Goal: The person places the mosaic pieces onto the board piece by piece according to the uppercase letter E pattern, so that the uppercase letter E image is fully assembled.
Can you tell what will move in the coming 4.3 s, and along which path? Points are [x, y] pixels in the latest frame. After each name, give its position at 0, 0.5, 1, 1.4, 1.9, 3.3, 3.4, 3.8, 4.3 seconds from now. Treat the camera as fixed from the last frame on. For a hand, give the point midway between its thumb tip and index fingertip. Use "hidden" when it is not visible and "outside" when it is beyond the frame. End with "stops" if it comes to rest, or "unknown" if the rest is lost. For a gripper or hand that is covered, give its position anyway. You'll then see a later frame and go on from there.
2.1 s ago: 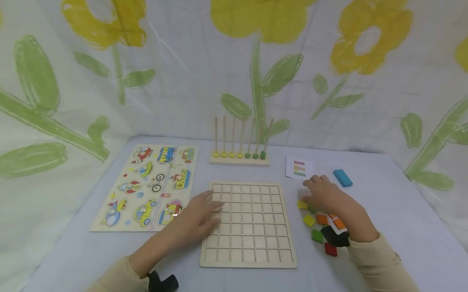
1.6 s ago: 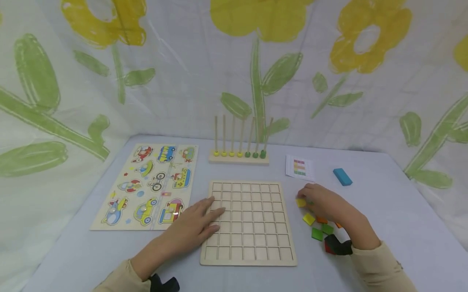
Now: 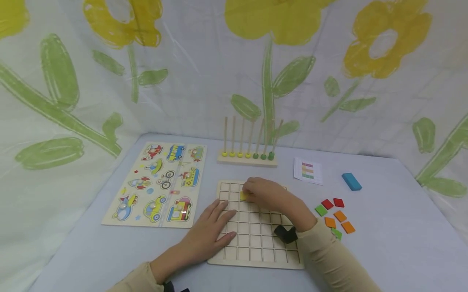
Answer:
green square tile: [321, 210] [321, 210] [321, 210] [321, 210] [321, 210] [323, 210] [323, 210] [308, 201] [273, 194]
left hand: [233, 222] [233, 222] [233, 222] [231, 219] [228, 213] [238, 225] stops
right hand: [243, 197] [242, 197] [242, 198] [241, 198] [246, 201] [317, 213] [318, 213] [306, 204] [271, 199]

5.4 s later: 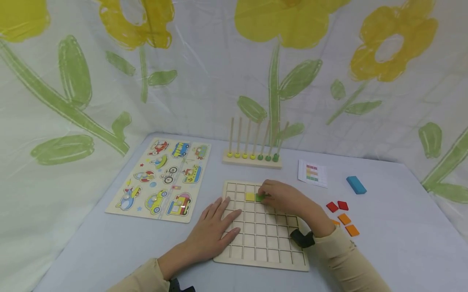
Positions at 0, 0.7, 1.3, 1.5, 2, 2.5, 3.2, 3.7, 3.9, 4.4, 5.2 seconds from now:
red square tile: [343, 205] [343, 205] [343, 205] [344, 205] [343, 203] [326, 195] [282, 196] [271, 197] stops
right hand: [257, 201] [298, 195] [341, 205] [341, 208] [339, 206] [323, 200] [279, 200] [268, 201] [267, 201] [267, 202] [284, 198]

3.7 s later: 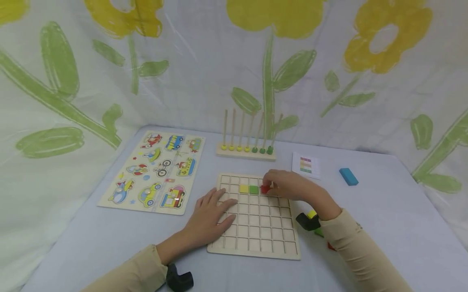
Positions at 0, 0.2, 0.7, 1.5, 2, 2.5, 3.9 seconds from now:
red square tile: [324, 197] [324, 197] [324, 197] [324, 197] [324, 197] [324, 196] [289, 185]
right hand: [262, 193] [261, 193] [260, 194] [277, 190] [314, 199] [322, 200] [285, 190]

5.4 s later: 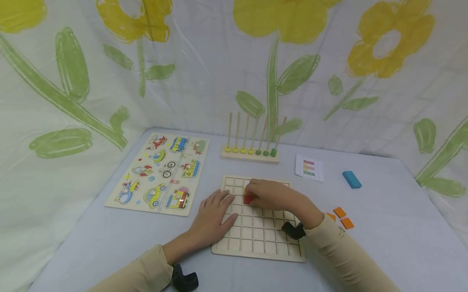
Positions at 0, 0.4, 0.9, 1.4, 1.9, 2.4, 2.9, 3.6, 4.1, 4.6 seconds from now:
orange square tile: [339, 212] [339, 212] [339, 212] [339, 212] [339, 212] [339, 211] [338, 208] [299, 196] [270, 198] [254, 206]
right hand: [245, 203] [245, 203] [277, 197] [325, 214] [333, 218] [332, 214] [334, 214] [295, 200] [267, 203] [252, 210]

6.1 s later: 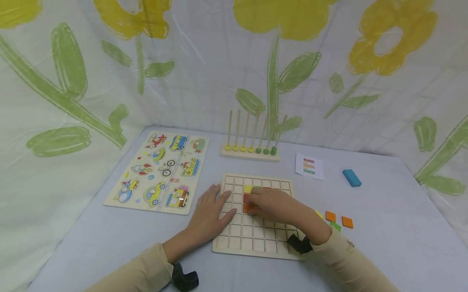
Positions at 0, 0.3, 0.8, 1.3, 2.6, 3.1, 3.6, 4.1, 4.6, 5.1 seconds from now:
orange square tile: [347, 222] [347, 222] [347, 221] [347, 221] [331, 212] [293, 206] [268, 210] [260, 209] stops
right hand: [247, 211] [270, 206] [321, 217] [343, 225] [327, 217] [290, 211] [266, 214] [258, 214] stops

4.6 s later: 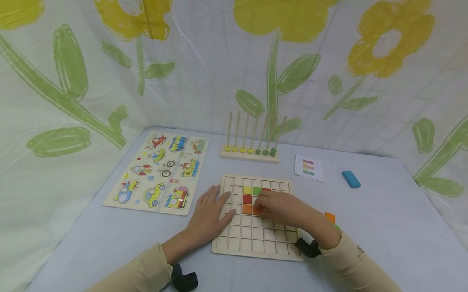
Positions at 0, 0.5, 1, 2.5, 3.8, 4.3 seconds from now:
yellow square tile: [316, 218] [316, 218] [316, 218] [310, 213] [267, 211] [268, 211]
right hand: [255, 215] [255, 215] [297, 210] [306, 216] [267, 214] [269, 214]

